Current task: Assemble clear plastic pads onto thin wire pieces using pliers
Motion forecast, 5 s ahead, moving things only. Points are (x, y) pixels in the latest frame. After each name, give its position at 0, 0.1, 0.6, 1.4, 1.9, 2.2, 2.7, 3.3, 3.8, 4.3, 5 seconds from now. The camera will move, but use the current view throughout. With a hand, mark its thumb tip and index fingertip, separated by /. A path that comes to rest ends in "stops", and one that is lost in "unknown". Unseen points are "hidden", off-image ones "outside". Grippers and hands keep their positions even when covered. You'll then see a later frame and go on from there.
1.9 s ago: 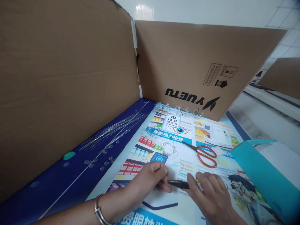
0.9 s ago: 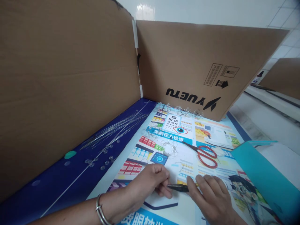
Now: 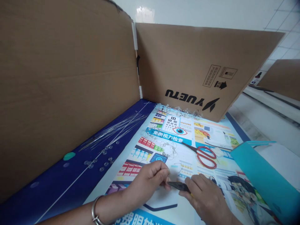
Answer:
yellow-handled needle-nose pliers: (181, 186) (181, 187) (183, 186) (183, 184) (177, 186) (176, 188) (175, 189) (176, 191) stops
left hand: (143, 168)/(142, 177) (143, 168)/(142, 177) (143, 169)/(144, 179) (143, 166)/(138, 174) (144, 169)/(139, 177) (145, 170)/(141, 180) (144, 173)/(140, 182) (145, 176)/(140, 182) (145, 178)/(139, 183) (143, 178)/(139, 183) (145, 180)/(140, 185)
right hand: (157, 190)/(159, 182) (157, 190)/(159, 183) (157, 189)/(158, 183) (160, 185)/(161, 175) (166, 191)/(157, 180) (165, 193)/(156, 181) (166, 192)/(155, 182) (164, 191)/(156, 183) (161, 192)/(156, 183) stops

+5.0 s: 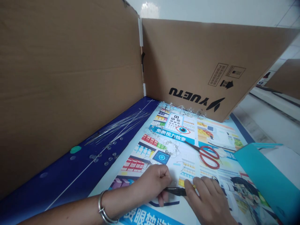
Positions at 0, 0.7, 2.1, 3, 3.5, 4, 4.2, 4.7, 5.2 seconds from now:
yellow-handled needle-nose pliers: (180, 191) (181, 190) (189, 182) (194, 179) (192, 178) (190, 180) (189, 181) stops
thin looped wire piece: (172, 181) (172, 179) (174, 172) (175, 170) (175, 170) (175, 170) (175, 170) hidden hidden
thin looped wire piece: hidden hidden hidden hidden hidden (166, 160) (167, 162) (174, 174) (174, 174)
left hand: (149, 178)/(143, 182) (145, 173)/(142, 182) (148, 168)/(145, 177) (140, 160)/(140, 165) (133, 163)/(132, 165) (132, 163)/(134, 166) (130, 164)/(135, 167) (141, 169)/(140, 173) (139, 168)/(140, 172)
right hand: (164, 188)/(159, 181) (158, 192)/(159, 184) (162, 184)/(163, 182) (167, 179)/(171, 177) (165, 179)/(167, 174) (163, 181)/(164, 174) (162, 182)/(163, 175) (165, 183)/(165, 173) (165, 183)/(166, 173)

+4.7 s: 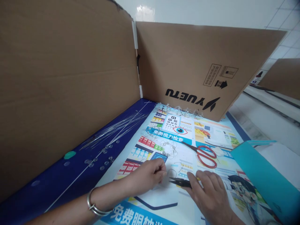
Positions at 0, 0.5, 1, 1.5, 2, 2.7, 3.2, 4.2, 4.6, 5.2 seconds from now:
left hand: (137, 171)/(136, 174) (136, 170)/(136, 174) (145, 169)/(142, 177) (143, 170)/(144, 180) (141, 169)/(142, 181) (142, 169)/(142, 181) (144, 168)/(142, 180) (145, 175)/(141, 185) (144, 170)/(141, 179) (145, 174)/(138, 182)
right hand: (162, 184)/(161, 173) (161, 183)/(162, 173) (171, 181)/(165, 173) (168, 184)/(162, 176) (169, 184)/(163, 176) (171, 186)/(162, 179) (168, 184)/(163, 179) (157, 191)/(160, 188) (159, 187)/(161, 184) (163, 185)/(160, 177)

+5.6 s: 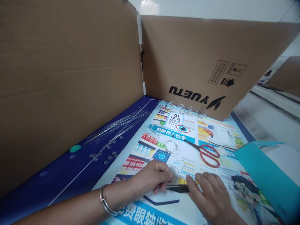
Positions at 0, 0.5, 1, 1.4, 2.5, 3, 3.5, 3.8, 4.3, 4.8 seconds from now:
left hand: (148, 172)/(142, 181) (149, 174)/(143, 182) (150, 176)/(143, 182) (150, 178)/(142, 183) (151, 174)/(144, 181) (150, 174)/(143, 182) (150, 172)/(143, 180) (148, 173)/(141, 182) (149, 180)/(144, 189) (147, 175)/(141, 184)
right hand: (167, 185)/(161, 178) (167, 186)/(161, 178) (167, 185)/(161, 178) (168, 186)/(162, 179) (168, 186)/(161, 179) (170, 189)/(162, 180) (166, 185)/(162, 180) (163, 187)/(161, 183) (163, 190)/(164, 195) (158, 190)/(161, 188)

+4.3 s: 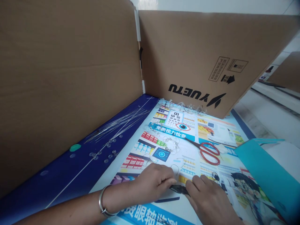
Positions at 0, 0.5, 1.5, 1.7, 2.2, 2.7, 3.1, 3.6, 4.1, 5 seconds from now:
yellow-handled needle-nose pliers: (181, 189) (182, 188) (191, 173) (191, 174) (189, 172) (189, 173) (189, 173) (190, 175) (190, 176) (187, 179)
thin looped wire piece: (174, 171) (175, 171) (168, 168) (167, 168) (167, 168) (167, 168) (167, 168) hidden hidden hidden
thin looped wire piece: hidden hidden hidden hidden (156, 161) (156, 160) (163, 156) (173, 170) (174, 169) (175, 172)
left hand: (149, 178)/(144, 187) (147, 173)/(142, 182) (140, 161)/(139, 159) (136, 151)/(134, 154) (127, 154)/(125, 156) (122, 154)/(126, 155) (130, 153)/(133, 155) (143, 163)/(143, 166) (146, 161)/(144, 165) (146, 158)/(143, 167)
right hand: (163, 188)/(164, 193) (158, 188)/(161, 186) (164, 173)/(165, 169) (164, 174)/(165, 169) (163, 174)/(164, 169) (163, 175)/(164, 171) (163, 175)/(164, 170) (164, 176)/(164, 171) (164, 177)/(164, 171) (167, 178)/(164, 169)

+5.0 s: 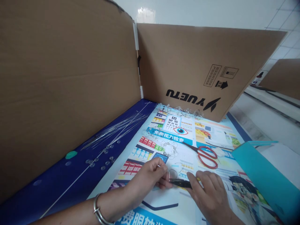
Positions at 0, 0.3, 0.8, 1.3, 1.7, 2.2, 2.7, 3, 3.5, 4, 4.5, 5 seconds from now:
yellow-handled needle-nose pliers: (184, 183) (183, 184) (183, 185) (184, 185) (185, 185) (184, 185) (184, 186) (183, 184) (179, 184) (176, 187) (175, 187) (174, 188)
left hand: (143, 162)/(140, 172) (144, 162)/(140, 172) (143, 163)/(140, 172) (143, 164)/(141, 173) (144, 164)/(141, 173) (144, 166)/(141, 172) (144, 167)/(142, 174) (145, 165)/(143, 174) (146, 169)/(147, 176) (147, 172)/(150, 178) (148, 173)/(150, 182) (147, 172)/(147, 183)
right hand: (165, 183)/(162, 173) (166, 182)/(161, 175) (168, 183)/(161, 175) (165, 183)/(162, 175) (163, 185)/(162, 176) (160, 187)/(160, 181) (158, 188)/(158, 183) (160, 184)/(160, 179) (164, 183)/(158, 174) (163, 187)/(155, 177) (163, 187)/(154, 178) (161, 188)/(153, 179)

